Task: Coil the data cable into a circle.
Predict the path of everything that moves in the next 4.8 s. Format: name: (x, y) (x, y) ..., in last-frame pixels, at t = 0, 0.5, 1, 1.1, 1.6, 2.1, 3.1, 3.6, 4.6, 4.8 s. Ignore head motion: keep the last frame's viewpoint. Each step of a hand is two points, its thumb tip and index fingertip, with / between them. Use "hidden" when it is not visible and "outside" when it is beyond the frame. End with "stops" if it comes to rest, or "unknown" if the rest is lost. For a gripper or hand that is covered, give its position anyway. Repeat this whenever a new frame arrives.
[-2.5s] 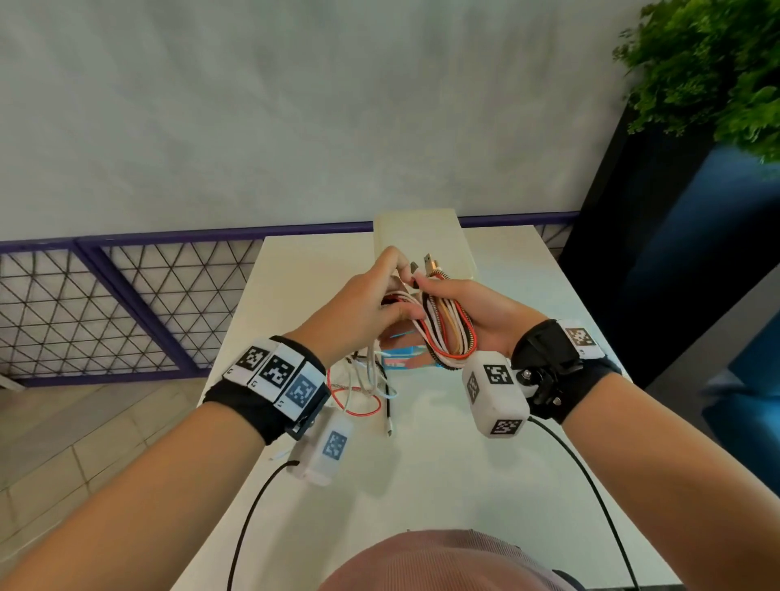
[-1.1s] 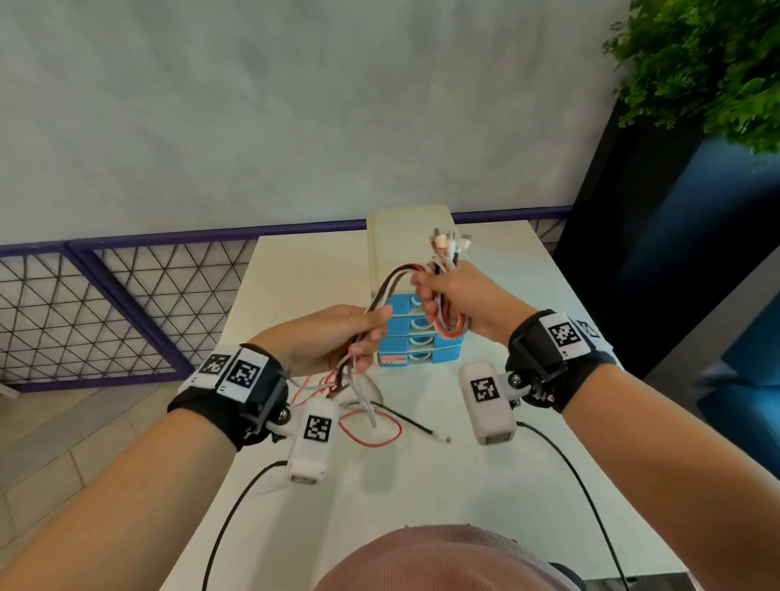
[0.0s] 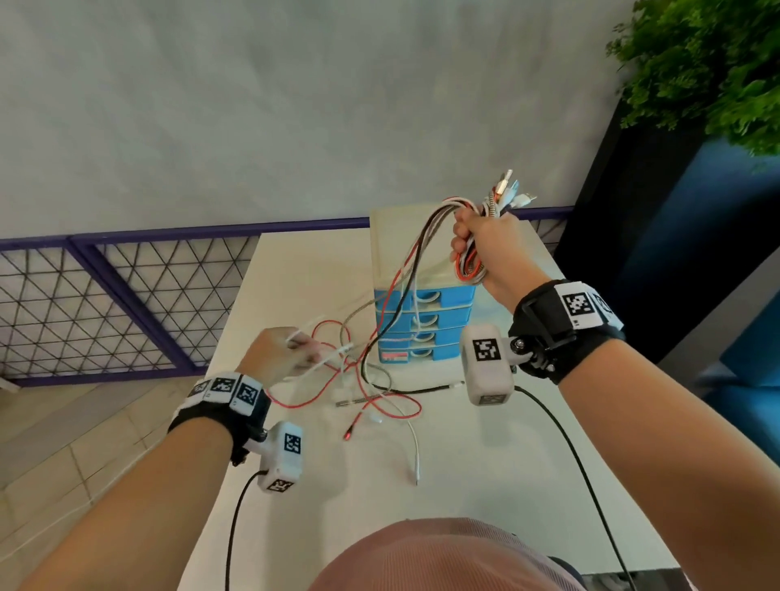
bundle of red, white and black data cables: (473, 244) (483, 233) (460, 245) (454, 253) (444, 271) (447, 282) (450, 281) (425, 274) (440, 265) (436, 268)
left hand: (319, 347)/(318, 350) (320, 373)/(315, 385) (323, 358)/(342, 327) (316, 312)/(330, 291) (362, 203)/(388, 281) (393, 259)/(389, 293) (377, 272)/(381, 304) (421, 263)/(422, 254) (443, 330)/(436, 333) (448, 329)/(440, 321)
right hand: (462, 214)/(455, 217) (473, 203)/(468, 202) (431, 210)/(426, 216) (420, 222)/(414, 231) (402, 256)/(404, 268) (408, 271)/(414, 283) (418, 246)/(412, 265) (417, 204)/(400, 258) (429, 223)/(432, 237) (423, 221)/(429, 239)

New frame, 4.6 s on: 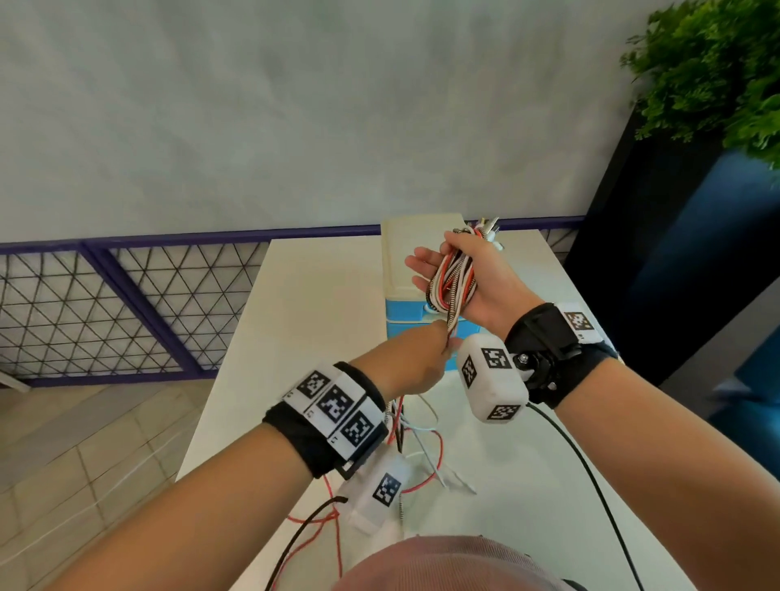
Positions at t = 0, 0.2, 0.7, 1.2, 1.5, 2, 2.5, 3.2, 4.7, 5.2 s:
bundle of red, white and black data cables: (453, 278) (450, 281) (488, 280) (474, 299) (452, 312) (448, 319) (463, 305) (459, 300) (453, 289) (455, 300)
left hand: (456, 343)/(449, 345) (461, 342)/(452, 333) (419, 346)/(417, 373) (414, 293)/(403, 309) (424, 289)/(433, 289) (418, 277)/(398, 281) (398, 293)/(387, 331) (444, 305)/(443, 319) (457, 349)/(446, 371) (462, 356)/(453, 356)
right hand: (444, 235)/(446, 249) (438, 233)/(444, 252) (487, 225)/(489, 242) (443, 261)/(437, 282) (419, 271)/(402, 304) (409, 290)/(409, 294) (432, 269)/(429, 272) (444, 250)/(430, 281) (433, 248)/(430, 255) (438, 231)/(445, 266)

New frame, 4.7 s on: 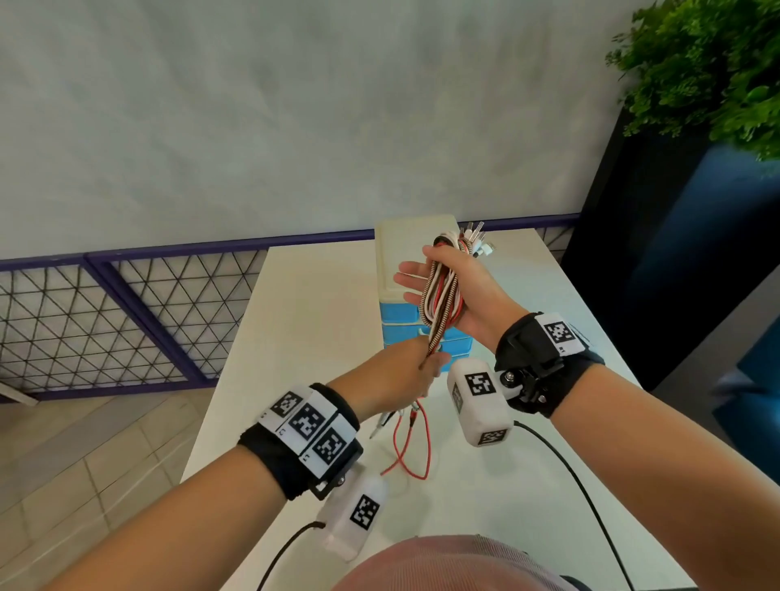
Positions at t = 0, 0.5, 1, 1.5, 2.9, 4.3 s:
bundle of red, white and black data cables: (442, 290) (445, 301) (466, 293) (473, 280) (456, 285) (483, 264)
left hand: (448, 349)/(438, 371) (454, 356)/(446, 356) (404, 379)/(405, 372) (379, 339)/(390, 345) (448, 329)/(443, 333) (349, 381)/(346, 341)
right hand: (421, 250)/(419, 256) (425, 233)/(433, 267) (452, 236)/(464, 254) (459, 226)/(468, 240) (444, 230)/(452, 241) (473, 206)/(486, 219)

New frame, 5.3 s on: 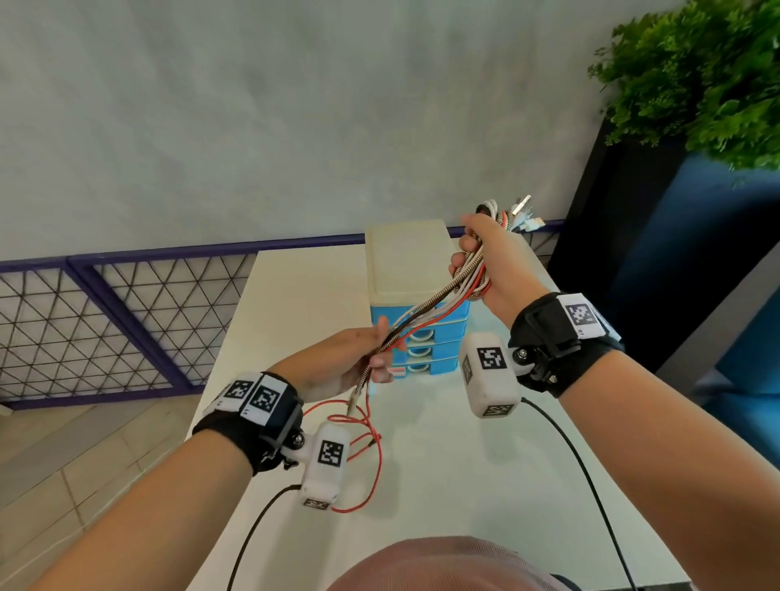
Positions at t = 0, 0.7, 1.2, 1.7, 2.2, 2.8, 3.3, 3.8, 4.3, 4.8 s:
bundle of red, white and black data cables: (472, 271) (429, 315) (423, 340) (433, 320) (428, 318) (422, 330) (440, 302) (439, 310) (442, 322) (437, 314)
left hand: (389, 318)/(406, 350) (401, 300)/(392, 288) (396, 311)/(400, 273) (341, 244)/(376, 280) (386, 292)/(400, 287) (421, 307)/(424, 309) (425, 320)/(438, 341) (395, 324)/(384, 319) (400, 293)/(379, 309) (416, 305)/(421, 308)
right hand: (461, 221)/(473, 233) (394, 279)/(390, 297) (385, 318)/(385, 324) (401, 297)/(414, 311) (404, 274)/(406, 292) (393, 288)/(389, 304) (428, 280)/(426, 289) (418, 284)/(410, 282) (417, 304)/(415, 317) (413, 267)/(409, 299)

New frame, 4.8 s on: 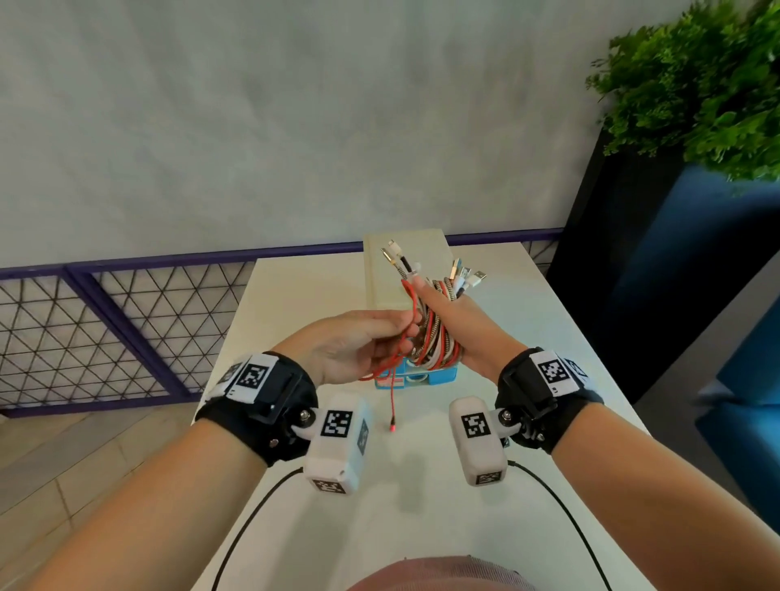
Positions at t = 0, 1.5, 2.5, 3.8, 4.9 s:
bundle of red, white and black data cables: (435, 327) (428, 333) (447, 326) (464, 301) (429, 325)
left hand: (414, 317)/(419, 320) (389, 318)/(397, 316) (386, 346)/(393, 347) (354, 322)/(372, 341) (433, 313)/(426, 328)
right hand: (411, 279)/(407, 310) (402, 315)/(399, 327) (422, 291)/(423, 300) (450, 263)/(454, 264) (400, 293)/(404, 298)

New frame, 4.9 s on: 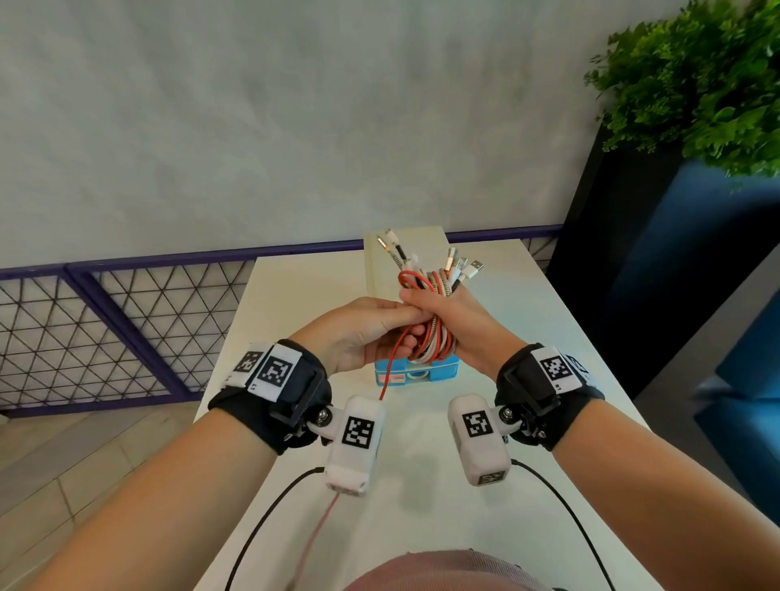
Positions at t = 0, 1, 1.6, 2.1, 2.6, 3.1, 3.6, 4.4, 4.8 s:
bundle of red, white and black data cables: (430, 322) (433, 314) (453, 319) (427, 336) (474, 284) (436, 323) (432, 342) (441, 371) (439, 382)
left hand: (434, 309)/(428, 324) (396, 290)/(395, 300) (374, 298)/(380, 310) (434, 315)/(441, 325) (403, 356)/(396, 377) (403, 305)/(403, 305) (379, 331)/(410, 274) (415, 358)/(412, 338) (416, 386)/(426, 351)
right hand: (401, 290)/(405, 295) (407, 294)/(403, 293) (427, 289)/(429, 296) (398, 291)/(395, 318) (467, 256)/(460, 260) (413, 295)/(400, 302) (402, 331)/(400, 338) (399, 364)/(399, 374) (403, 384)/(396, 381)

